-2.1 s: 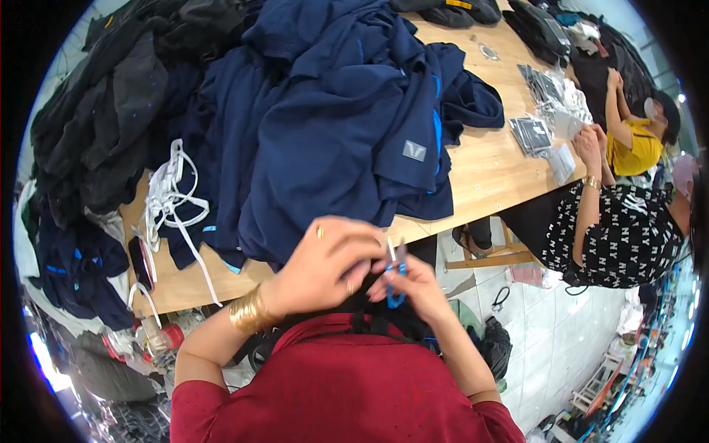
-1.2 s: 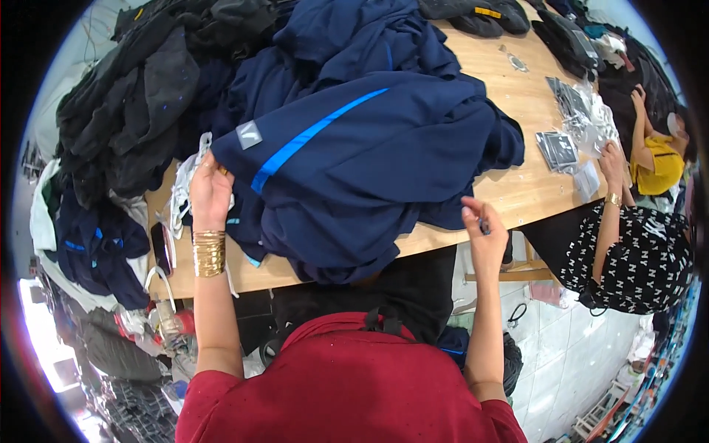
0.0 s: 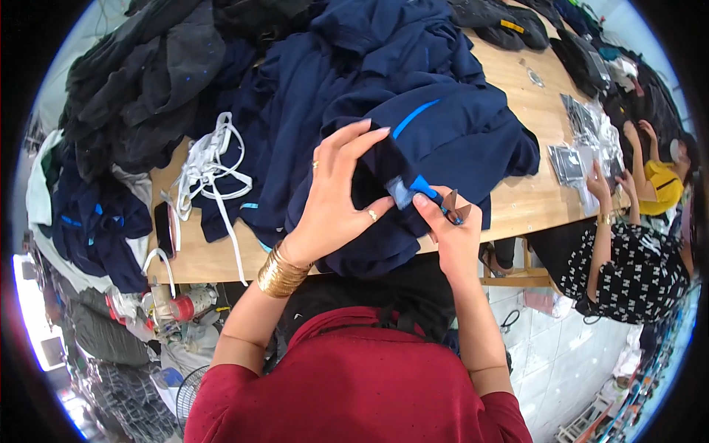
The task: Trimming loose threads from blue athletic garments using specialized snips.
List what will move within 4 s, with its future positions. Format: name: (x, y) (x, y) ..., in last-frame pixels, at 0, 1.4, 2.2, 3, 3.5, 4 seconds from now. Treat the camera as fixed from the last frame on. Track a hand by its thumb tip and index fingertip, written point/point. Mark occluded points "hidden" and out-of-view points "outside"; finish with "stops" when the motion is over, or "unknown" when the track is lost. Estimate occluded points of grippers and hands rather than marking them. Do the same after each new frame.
navy athletic shorts with blue stripe: (427, 155) (451, 174) (452, 178) (452, 169) (468, 150) (480, 155)
blue-handled thread snips: (453, 210) (507, 234) (506, 237) (488, 220) (531, 250) (532, 247)
left hand: (387, 193)/(386, 156) (444, 221)/(423, 230) (452, 225)/(435, 234) (451, 243)/(420, 240) (480, 201)/(483, 204) (489, 218)/(490, 218)
right hand: (417, 201)/(414, 193) (470, 221)/(468, 225) (475, 224)/(469, 228) (457, 222)/(458, 224) (505, 223)/(508, 217) (507, 225)/(510, 218)

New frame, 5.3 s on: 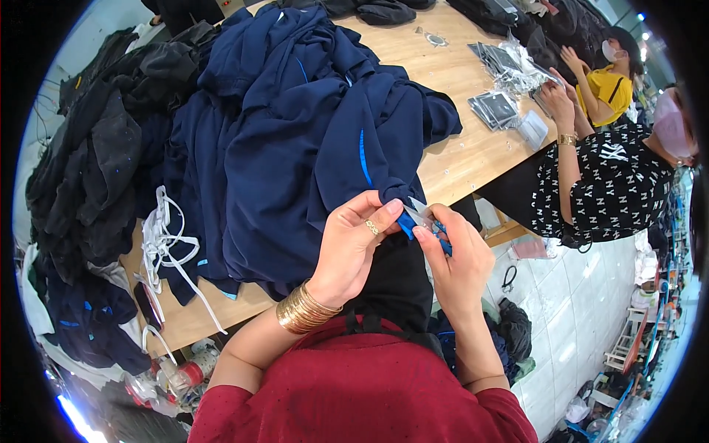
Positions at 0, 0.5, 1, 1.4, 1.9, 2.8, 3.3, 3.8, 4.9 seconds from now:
navy athletic shorts with blue stripe: (346, 146) (342, 150) (342, 150) (337, 150) (328, 160) (330, 167) (349, 166) stops
blue-handled thread snips: (433, 226) (430, 223) (427, 224) (422, 223) (446, 209) (439, 162) (538, 145) (530, 121) (461, 226)
left hand: (395, 203)/(399, 204) (394, 201)/(399, 204) (389, 204)/(395, 206) (380, 205)/(390, 203) (368, 200)/(373, 193) (349, 202)/(350, 187) (338, 200)/(344, 201) (339, 211)/(340, 209) (392, 208)/(401, 195)
right hand: (415, 229)/(434, 209) (413, 227)/(429, 209) (410, 227)/(425, 211) (406, 224)/(417, 212) (404, 209)/(412, 185) (404, 173)/(407, 164) (523, 128)/(527, 117) (492, 111)/(497, 101) (425, 212)/(431, 203)

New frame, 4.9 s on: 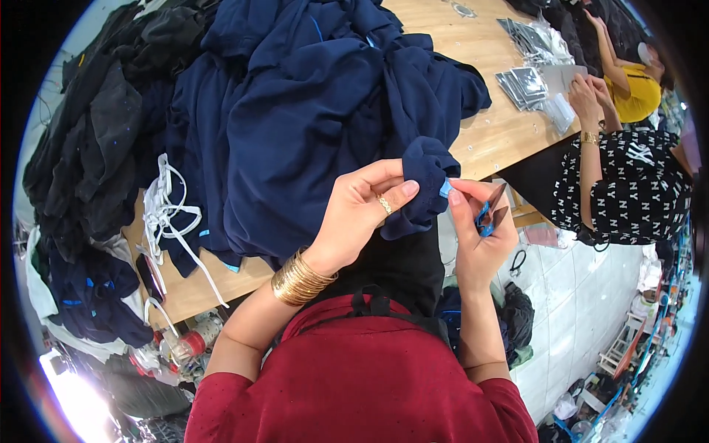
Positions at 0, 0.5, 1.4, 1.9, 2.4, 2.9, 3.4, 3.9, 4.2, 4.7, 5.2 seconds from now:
navy athletic shorts with blue stripe: (366, 127) (371, 126) (373, 116) (374, 116) (370, 112) (375, 120) stops
blue-handled thread snips: (487, 213) (487, 198) (520, 207) (456, 206) (453, 204) (451, 212) (455, 210) (456, 201) (454, 194) (453, 188) (471, 185)
left hand: (414, 185)/(424, 171) (430, 197)/(434, 172) (433, 171)/(432, 165) (412, 170)/(413, 166) (408, 166)/(413, 165) (405, 172)/(409, 167) (413, 172)/(417, 166) (417, 166)/(418, 155) (414, 161)/(415, 153) (419, 164)/(416, 158) (402, 161)/(406, 150)
right hand: (450, 192)/(457, 183) (453, 190)/(459, 186) (488, 196)/(491, 192) (442, 208)/(455, 198) (435, 207)/(453, 191) (433, 214)/(452, 201) (439, 210)/(457, 200) (442, 204)/(454, 198) (440, 197)/(454, 189) (438, 191)/(455, 181) (462, 187)/(465, 187)

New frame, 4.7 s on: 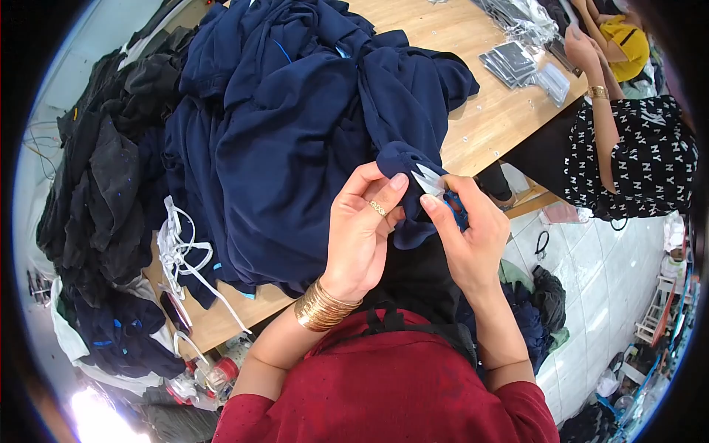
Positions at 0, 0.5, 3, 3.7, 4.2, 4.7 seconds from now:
navy athletic shorts with blue stripe: (350, 128) (348, 134) (254, 166) (240, 193) (230, 193) (227, 202)
blue-handled thread snips: (442, 193) (463, 185) hidden (351, 281) (343, 248) (310, 144)
left hand: (398, 176)/(396, 169) (380, 176)/(384, 162) (63, 253)/(64, 232) (283, 296)/(278, 280) (301, 266)/(300, 257) (262, 230)/(253, 218)
right hand: (426, 200)/(443, 184) (452, 190)/(457, 188) unknown

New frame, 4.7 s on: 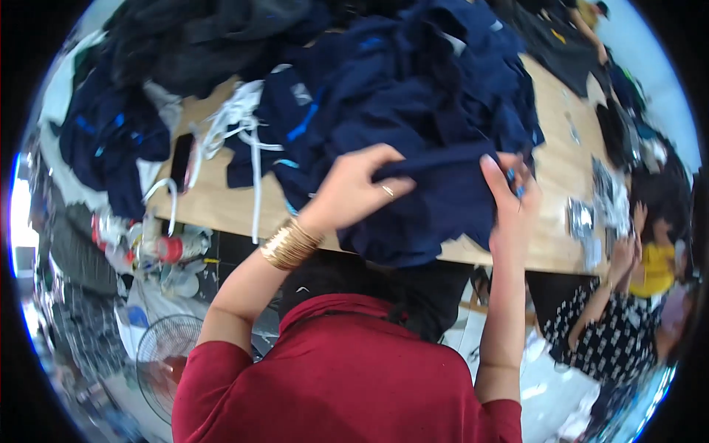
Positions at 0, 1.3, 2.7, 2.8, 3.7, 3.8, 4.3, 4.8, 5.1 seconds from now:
navy athletic shorts with blue stripe: (404, 138) (406, 152) (407, 139) (410, 140) (415, 153) (413, 152) (421, 157) stops
blue-handled thread snips: (515, 181) (535, 191) (445, 245) (460, 239) (475, 247) (520, 259) (464, 257) (476, 240) (468, 237)
left hand: (409, 186)/(404, 169) (329, 165)/(333, 167) (387, 185)/(397, 162) (390, 186)/(399, 166) (398, 216)/(404, 198) (400, 213)/(403, 202) (406, 211)/(407, 200) (406, 210)/(405, 194) (411, 210)/(413, 188)
right hand: (482, 164)/(483, 169) (519, 180)/(506, 175) (419, 243)/(423, 223) (432, 236)/(444, 211) (469, 251)/(466, 245) (485, 241)/(484, 235) (433, 231)/(438, 219) (449, 221)/(452, 217) (443, 219)/(448, 207)

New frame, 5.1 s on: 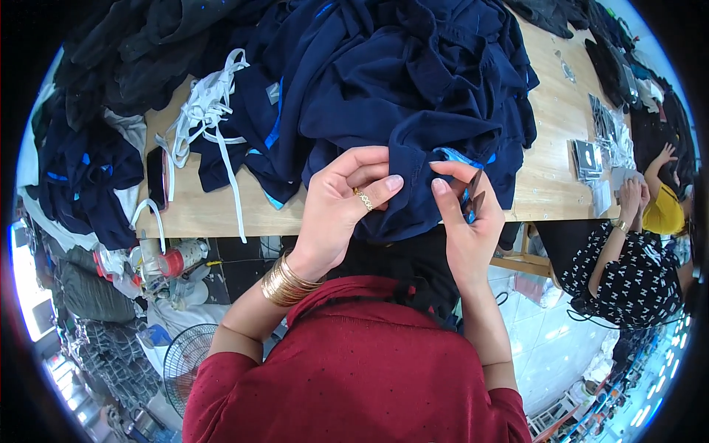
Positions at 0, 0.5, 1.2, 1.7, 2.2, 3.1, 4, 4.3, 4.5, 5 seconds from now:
navy athletic shorts with blue stripe: (397, 113) (396, 114) (378, 104) (380, 105) (376, 101) (372, 101) (378, 100) stops
blue-handled thread snips: (470, 200) (483, 207) (437, 193) (426, 189) (439, 187) (421, 186) (423, 182) (439, 187) (437, 192) (429, 193)
left hand: (397, 179)/(396, 153) (385, 159)/(388, 148) (388, 155)/(394, 144) (388, 158)/(394, 147) (390, 154)/(394, 145) (394, 150)/(397, 142) (397, 153)/(401, 144) (391, 149)/(396, 141) (388, 139)/(393, 127) (385, 138)/(388, 126)
right hand: (437, 183)/(441, 168) (451, 189)/(450, 176) (416, 201)/(435, 179) (407, 198)/(426, 175) (414, 197)/(435, 173) (408, 195)/(425, 172) (406, 193)/(426, 169) (413, 196)/(435, 176) (413, 200)/(432, 185) (406, 199)/(427, 184)

